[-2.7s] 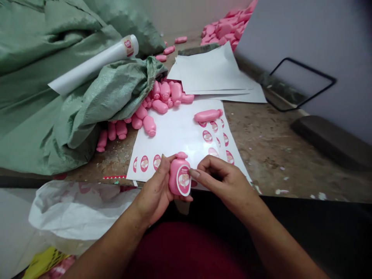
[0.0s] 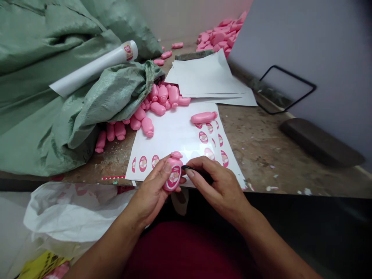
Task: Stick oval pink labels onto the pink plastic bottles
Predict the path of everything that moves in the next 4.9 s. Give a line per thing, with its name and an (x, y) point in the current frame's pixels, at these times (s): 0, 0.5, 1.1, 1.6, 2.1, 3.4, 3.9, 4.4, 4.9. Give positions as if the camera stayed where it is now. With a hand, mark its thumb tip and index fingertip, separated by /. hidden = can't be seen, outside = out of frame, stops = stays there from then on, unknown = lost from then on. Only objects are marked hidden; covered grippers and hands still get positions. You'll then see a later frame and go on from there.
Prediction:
oval pink label: (174, 177) (173, 175) (174, 176) (175, 177) (176, 178) (180, 182) (180, 182) (179, 181) (175, 178)
black pen-like blade tool: (195, 170) (194, 180) (191, 165) (189, 167) (199, 177) (194, 170) (205, 173) (202, 171) (220, 179)
right hand: (189, 170)/(184, 172) (184, 176)/(177, 159) (189, 165)/(185, 167) (190, 169)/(182, 164) (187, 174)/(180, 165) (186, 169)/(185, 173) (188, 172)/(189, 169) (185, 170)/(186, 174) unknown

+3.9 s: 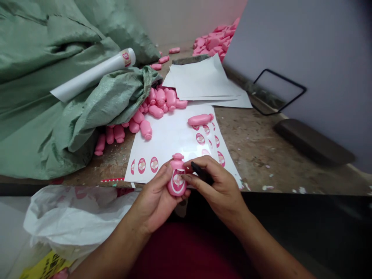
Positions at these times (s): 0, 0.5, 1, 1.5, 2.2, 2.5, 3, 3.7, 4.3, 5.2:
pink plastic bottle: (177, 175) (175, 175) (172, 174) (175, 177) (171, 174) (167, 173) (174, 175) (160, 172) (153, 165) (177, 175)
oval pink label: (178, 182) (176, 182) (173, 179) (175, 182) (173, 182) (196, 164) (184, 182) (178, 182) (187, 177) (181, 179)
black pen-like blade tool: (201, 173) (198, 172) (214, 179) (250, 194) (195, 178) (232, 165) (198, 170) (202, 174) (208, 171) (199, 169)
left hand: (174, 164)/(179, 158) (172, 163)/(175, 157) (170, 165)/(175, 161) (170, 165)/(177, 160) (171, 161)/(173, 157) (167, 161)/(169, 157) (171, 163)/(176, 159) (179, 174)/(166, 158) (170, 161)/(158, 152) (162, 158)/(179, 158)

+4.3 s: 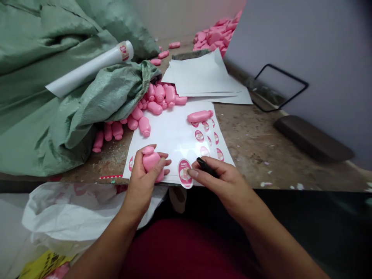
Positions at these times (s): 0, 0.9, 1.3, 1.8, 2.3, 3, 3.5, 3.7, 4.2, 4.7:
pink plastic bottle: (152, 162) (175, 171) (175, 171) (175, 172) (176, 172) (175, 171) (175, 171) (175, 171) (173, 168) (171, 168)
oval pink label: (185, 174) (179, 175) (179, 176) (179, 176) (180, 178) (179, 174) (178, 175) (177, 176) (177, 179) (174, 179)
black pen-like blade tool: (207, 167) (198, 166) (197, 166) (197, 166) (198, 167) (198, 166) (197, 167) (196, 166) (195, 169) (188, 175)
left hand: (169, 158)/(157, 149) (161, 154)/(177, 154) (161, 155)/(178, 155) (162, 155)/(179, 155) (170, 160)/(180, 157) (167, 156)/(178, 154) (166, 156)/(177, 154) (172, 158)/(177, 154) (180, 162)/(180, 159) (177, 158)/(177, 157)
right hand: (185, 171)/(192, 178) (181, 168)/(187, 178) (180, 169)/(186, 179) (181, 168)/(187, 178) (180, 171)/(185, 179) (181, 169)/(186, 178) (179, 169)/(187, 179) (180, 169)/(187, 179) (179, 170)/(185, 180) (179, 174)/(179, 175)

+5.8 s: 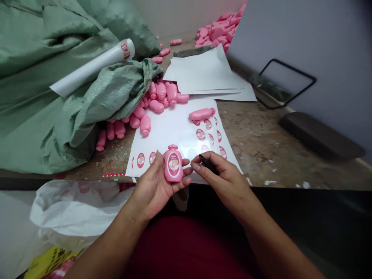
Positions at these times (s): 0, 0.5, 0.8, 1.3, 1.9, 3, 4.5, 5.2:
pink plastic bottle: (173, 164) (177, 172) (145, 193) hidden hidden hidden hidden hidden
oval pink label: (173, 164) (177, 178) hidden hidden hidden hidden hidden hidden
black pen-like blade tool: (208, 164) (199, 165) (212, 161) (203, 160) (210, 146) (175, 155) hidden hidden
pink plastic bottle: (145, 126) (145, 126) (145, 126) (142, 124) (138, 124) (149, 145) (149, 147) (164, 161)
oval pink label: (152, 158) (152, 158) (152, 158) (152, 158) (152, 158) (152, 158) (168, 158) (169, 168)
left hand: (160, 152)/(177, 154) (180, 170)/(184, 158) (150, 197)/(155, 181) (135, 134)/(148, 129) (137, 122)/(142, 124) (152, 141)/(152, 137) (154, 142)/(154, 138) (154, 144)/(172, 147)
right hand: (192, 164)/(193, 166) (180, 167)/(187, 164) (194, 159)/(197, 163) (191, 159)/(193, 162) (208, 145)/(206, 152) (173, 153)/(175, 156) (173, 151)/(181, 157) (175, 160)/(177, 166)

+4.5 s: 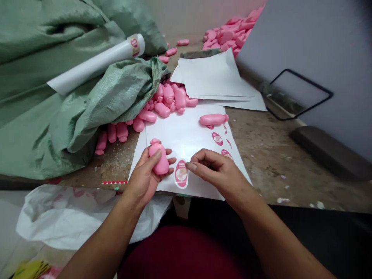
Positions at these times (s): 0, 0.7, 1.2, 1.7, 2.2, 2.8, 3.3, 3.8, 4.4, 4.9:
black pen-like blade tool: hidden hidden hidden hidden (201, 170) (206, 170) (186, 178) (201, 176) (180, 169) hidden
pink plastic bottle: (158, 157) (179, 178) (178, 179) (178, 179) (181, 180) (182, 187) hidden hidden hidden hidden
oval pink label: (181, 174) (182, 185) (180, 183) (180, 184) (181, 179) (181, 189) hidden hidden hidden hidden
pink plastic bottle: (122, 132) (122, 132) (122, 132) (122, 132) (122, 132) (122, 132) (122, 132) (124, 127) (156, 149) (158, 147)
left hand: (162, 150)/(160, 144) (165, 155)/(183, 157) (165, 156)/(183, 158) (173, 161)/(183, 158) (191, 183)/(185, 162) (195, 199)/(189, 173) (110, 170)/(116, 158) (131, 129)/(132, 121) (162, 149)/(159, 139) unknown
right hand: (185, 164)/(192, 169) (187, 173)/(187, 179) (186, 174)/(187, 180) (186, 173)/(188, 180) (193, 168)/(193, 172) (191, 171)/(196, 168) (176, 178)/(177, 175) (185, 176)/(187, 175) (178, 169)/(177, 170) unknown

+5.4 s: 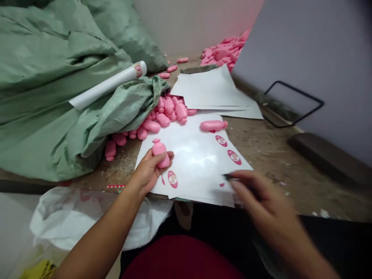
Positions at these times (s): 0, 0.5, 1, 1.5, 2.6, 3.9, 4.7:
black pen-like blade tool: (283, 194) (182, 174) (179, 174) (180, 174) hidden (208, 162) (249, 184)
pink plastic bottle: (160, 153) (160, 155) (158, 155) (158, 156) (173, 177) (177, 180) hidden
left hand: (167, 154)/(164, 149) (166, 155)/(162, 149) (165, 154)/(162, 151) (162, 153)/(159, 148) (162, 156)/(178, 160) (187, 185)/(183, 169) unknown

